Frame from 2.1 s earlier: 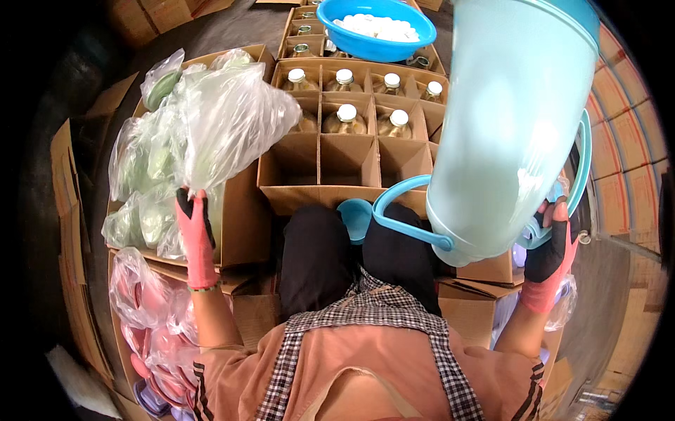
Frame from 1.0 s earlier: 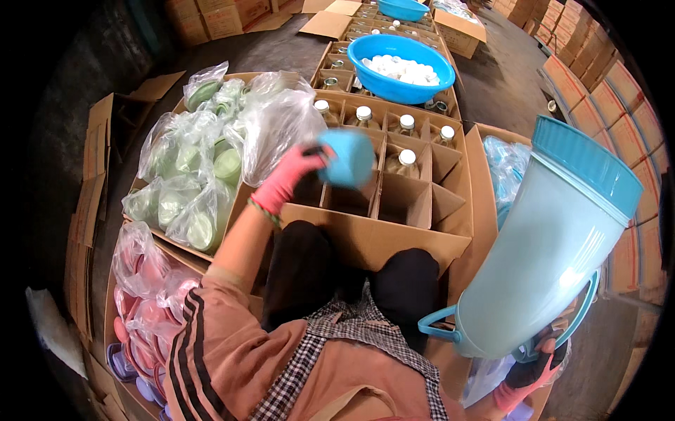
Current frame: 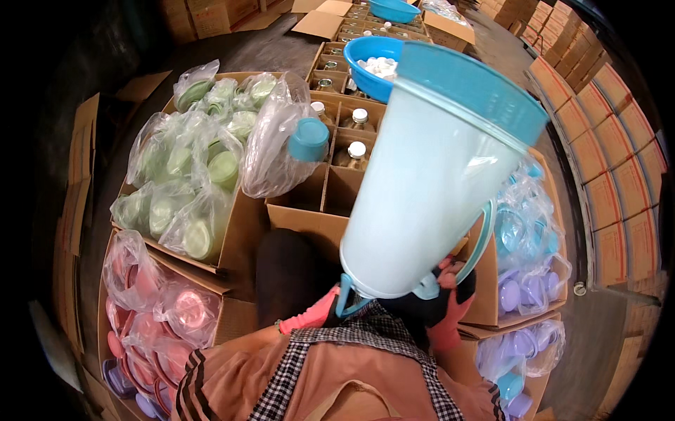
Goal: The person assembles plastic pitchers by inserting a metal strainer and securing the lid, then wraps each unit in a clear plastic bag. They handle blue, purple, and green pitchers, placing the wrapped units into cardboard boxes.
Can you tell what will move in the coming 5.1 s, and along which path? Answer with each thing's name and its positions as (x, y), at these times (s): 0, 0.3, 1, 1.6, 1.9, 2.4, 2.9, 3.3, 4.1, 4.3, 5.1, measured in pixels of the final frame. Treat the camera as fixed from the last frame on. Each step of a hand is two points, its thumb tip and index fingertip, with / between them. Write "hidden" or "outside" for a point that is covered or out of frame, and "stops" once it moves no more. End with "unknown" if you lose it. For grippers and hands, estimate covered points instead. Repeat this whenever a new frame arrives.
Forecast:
light blue pitcher body: (427, 195) (387, 246) (371, 271) (375, 255) stops
blue ring lid with black center: (472, 89) (435, 193) (409, 209) (392, 154) (351, 154) (342, 150) (315, 149) (275, 150) (295, 193) (335, 166) (384, 206)
silver flask liner with white stopper: (353, 158) (353, 158) (353, 158) (353, 158) (353, 158) (397, 163) (423, 125) (385, 96) (378, 212) (388, 215) hidden
left hand: (338, 281)/(354, 280) (335, 272)/(328, 243) (403, 222)/(384, 179) (359, 190)/(373, 148) (337, 160)/(335, 153) (327, 158)/(327, 157) (312, 155)/(328, 147) (303, 125)/(324, 118) (308, 172)/(333, 177) (315, 154)/(327, 145) (345, 209)/(352, 186)
right hand: (441, 277)/(447, 269) (363, 313)/(369, 299) (452, 198)/(441, 190) (485, 171)/(448, 132) (421, 166)/(426, 166) (394, 175)/(407, 154) (465, 125)/(481, 107) (443, 199)/(462, 174) (393, 225)/(390, 202) (411, 166)/(392, 166) (425, 192)/(408, 182)

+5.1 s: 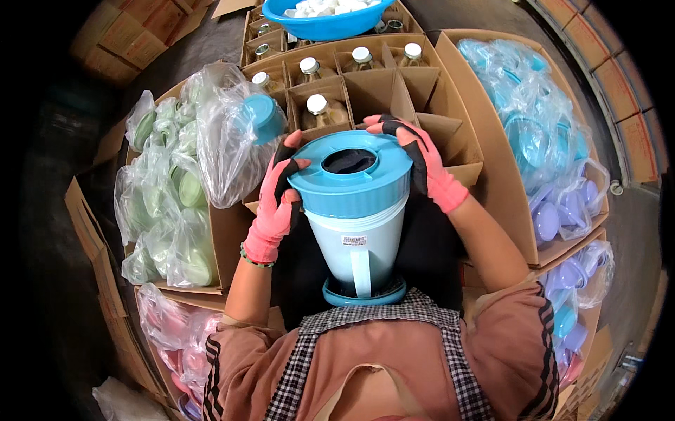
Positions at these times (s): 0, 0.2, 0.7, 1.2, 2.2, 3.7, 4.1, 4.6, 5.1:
light blue pitcher body: (356, 237) (360, 241) (363, 246) (363, 246) (362, 250) (353, 246) (345, 245) (349, 251) (350, 258)
blue ring lid with black center: (350, 171) (354, 175) (355, 174) (353, 171) (355, 176) (343, 176) (333, 178) (353, 173) (356, 188)
left hand: (297, 197)/(305, 160) (332, 241)/(315, 166) (332, 240)/(325, 179) (286, 177)/(286, 143) (279, 164)/(306, 158) (281, 144)/(312, 145) (281, 158)/(282, 151) (316, 164)/(310, 147) (306, 161)/(323, 139)
right hand: (397, 133)/(375, 126) (395, 230)/(391, 162) (391, 232)/(379, 178) (420, 154)/(411, 115) (415, 148)/(383, 131) (406, 142)/(385, 136) (401, 162)/(389, 156) (418, 104)/(394, 110) (399, 136)/(387, 134)

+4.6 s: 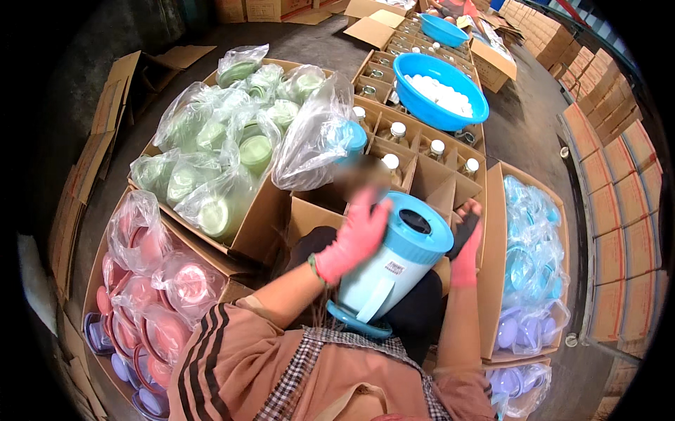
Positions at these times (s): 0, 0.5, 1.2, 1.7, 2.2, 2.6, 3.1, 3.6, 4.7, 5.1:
light blue pitcher body: (382, 276) (377, 282) (371, 276) (373, 271) (381, 264) (378, 256) (383, 261) (395, 282) (371, 285) (372, 255)
blue ring lid with black center: (415, 224) (408, 235) (411, 240) (410, 235) (415, 228) (408, 221) (408, 223) (417, 239) (405, 230) (395, 215)
clear plastic bag: (313, 137) (313, 137) (313, 137) (313, 137) (310, 133) (310, 143) (301, 41) (455, 150) (387, 222) (386, 222)
left hand: (388, 203)/(387, 190) (383, 198)/(393, 190) (386, 202)/(406, 217) (386, 193)/(405, 210) (299, 137)/(292, 133) (303, 144)/(309, 124) (235, 3)/(239, 3) (392, 216)/(394, 194) (331, 310)/(335, 298) (331, 323)/(345, 302)
right hand: (470, 204)/(452, 200) (448, 217)/(437, 212) (427, 249)/(427, 243) (406, 227)/(417, 232) (428, 241)/(434, 237) (415, 227)/(422, 222) (414, 226)/(420, 224) (456, 197)/(454, 185) (390, 348)/(387, 333) (353, 307)/(352, 302)

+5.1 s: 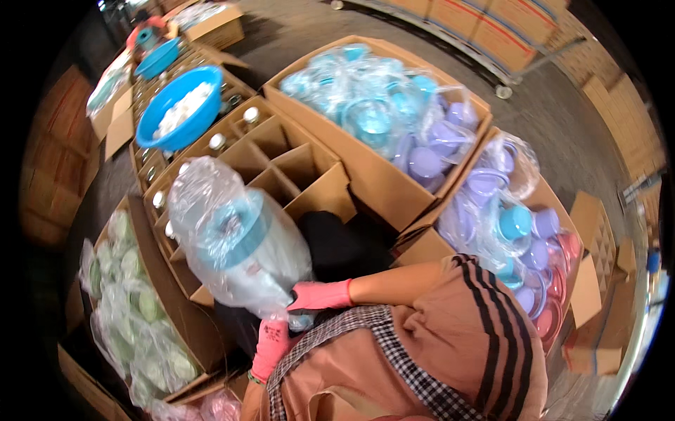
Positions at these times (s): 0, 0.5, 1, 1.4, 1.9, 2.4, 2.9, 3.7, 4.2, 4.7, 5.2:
light blue pitcher body: (262, 263) (245, 221) (267, 247) (246, 264) (355, 184) (568, 166) (527, 181) (526, 198) stops
blue ring lid with black center: (232, 228) (233, 138) (250, 168) (245, 186) hidden hidden hidden hidden hidden hidden hidden
small blue cup cap: (183, 205) (183, 205) (183, 205) (183, 205) (183, 205) (183, 205) (183, 205) (183, 205) (196, 205) (337, 234) (397, 242)
silver flask liner with white stopper: hidden hidden hidden hidden (306, 184) (573, 161) (535, 164) hidden hidden hidden hidden
clear plastic bag: (237, 237) (232, 203) (255, 230) (243, 256) (368, 191) (565, 174) (520, 188) (518, 201) stops
left hand: (303, 331)/(288, 311) (259, 343)/(242, 320) (272, 366)/(268, 353) (220, 339)/(183, 311) (184, 215)/(189, 123) (573, 117)/(568, 113) (544, 176)/(541, 175) (364, 243)/(370, 213) (204, 206)/(169, 208) (314, 259)/(311, 247) (368, 278)/(369, 264)
right hand: (285, 314)/(290, 306) (253, 268)/(257, 255) (290, 278)/(269, 258) (343, 251)/(330, 261) (383, 231)/(359, 205) (572, 204)/(571, 189) (538, 198)/(531, 192) (501, 220)/(513, 211) (413, 264)/(411, 241) (374, 244)/(366, 207) (409, 258)/(425, 209)

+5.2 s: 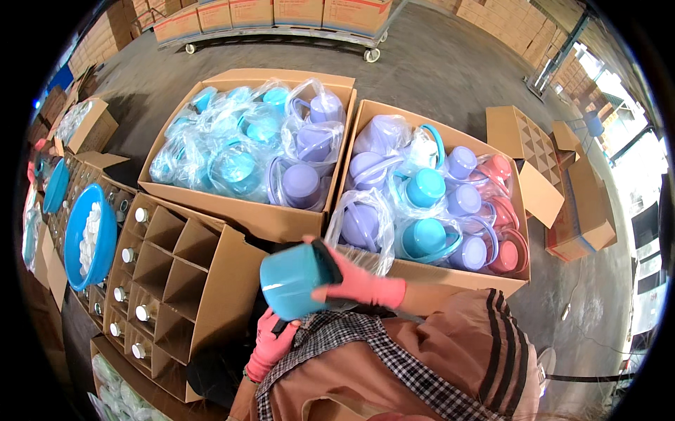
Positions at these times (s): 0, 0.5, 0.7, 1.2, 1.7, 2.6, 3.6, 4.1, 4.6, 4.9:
small blue cup cap: (299, 281) (462, 128) (467, 138) (470, 145) (431, 130) hidden hidden hidden hidden hidden
left hand: (295, 323)/(289, 310) (270, 324)/(265, 313) (280, 321)/(275, 310) (283, 328)/(277, 318) (290, 332)/(283, 321) (302, 328)/(289, 320) outside outside outside outside
right hand: (313, 295)/(311, 235) (486, 133)/(465, 123) (487, 143)/(470, 134) (484, 141)/(474, 140) (425, 146)/(440, 118) (428, 156)/(427, 144) outside (229, 342)/(205, 334) (235, 370)/(215, 360) (233, 362)/(214, 352)

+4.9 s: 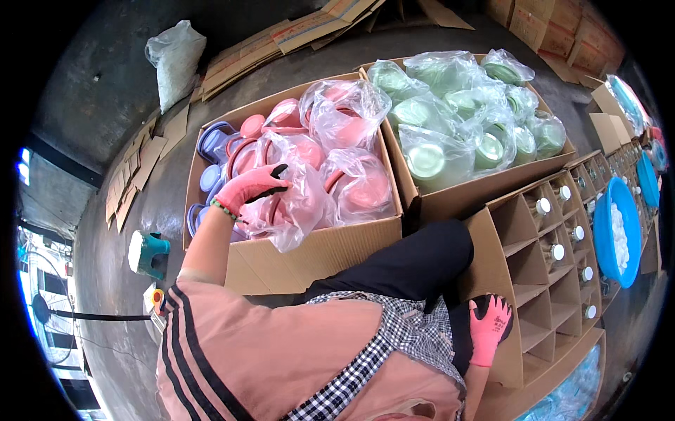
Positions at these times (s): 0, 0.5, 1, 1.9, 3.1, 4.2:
pink pitcher in clear bag: (287, 200) (291, 192) (511, 213) (490, 285) (479, 280) (244, 163)
right hand: (473, 303)/(491, 295) (476, 308)/(493, 302) (499, 264)/(566, 208) (445, 303)/(515, 285) (414, 319)/(469, 288) (506, 312)/(530, 299)

